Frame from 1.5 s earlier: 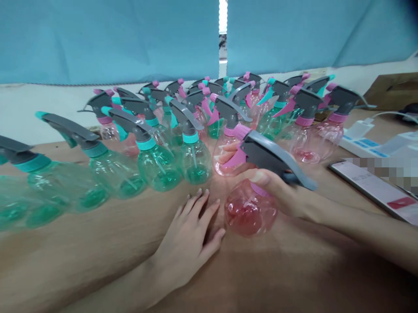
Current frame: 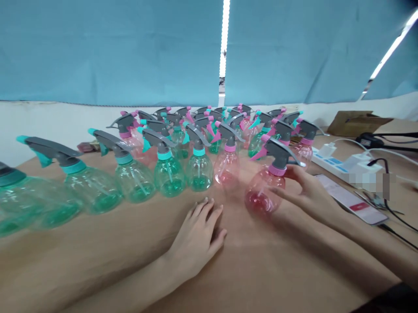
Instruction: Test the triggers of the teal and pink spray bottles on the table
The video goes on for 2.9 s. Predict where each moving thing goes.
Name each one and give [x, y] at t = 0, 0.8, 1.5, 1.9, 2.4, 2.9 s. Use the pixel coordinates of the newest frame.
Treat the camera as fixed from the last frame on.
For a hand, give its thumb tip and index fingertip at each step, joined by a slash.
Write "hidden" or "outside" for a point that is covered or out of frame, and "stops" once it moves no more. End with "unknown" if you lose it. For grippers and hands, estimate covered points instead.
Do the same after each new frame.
pink spray bottle: [272, 179] [254, 152] [253, 149] stops
pink spray bottle: [281, 141] [281, 141] [281, 141] [281, 141] [283, 144] [299, 155]
left hand: [221, 230]/[221, 209] [257, 214]/[255, 197] [258, 208]/[260, 197] [261, 203]/[265, 207] [265, 204]/[266, 209] [265, 205]/[268, 201]
right hand: [270, 188]/[273, 172] [251, 157]/[257, 143] [273, 161]/[270, 153] [289, 158]/[292, 149] [271, 152]/[280, 145] [287, 167]/[295, 157]

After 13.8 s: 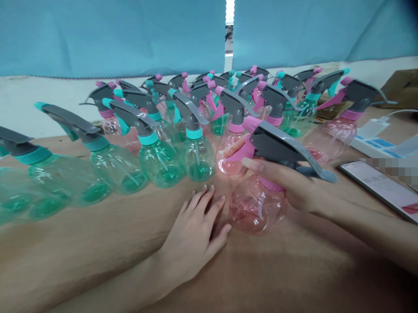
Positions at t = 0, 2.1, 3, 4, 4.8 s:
right hand: [244, 167]/[235, 170] [246, 166]/[245, 169] [244, 164]/[249, 172] [243, 164]/[244, 164] [249, 163]/[265, 175]

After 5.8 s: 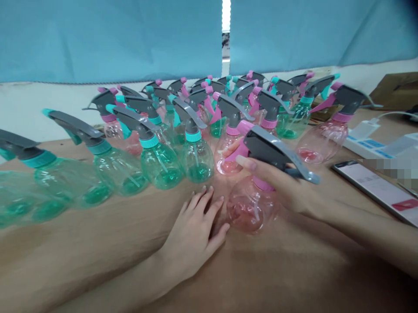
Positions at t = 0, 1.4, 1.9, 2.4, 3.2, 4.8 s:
pink spray bottle: [260, 190] hidden [334, 157] [319, 142] [302, 124] [302, 124]
pink spray bottle: [336, 127] [336, 127] [336, 127] [336, 127] [336, 127] [381, 134]
left hand: [225, 225]/[222, 205] [223, 223]/[220, 202] [230, 230]/[231, 211] [264, 222]/[268, 205] [278, 213]/[283, 198] [279, 213]/[286, 199]

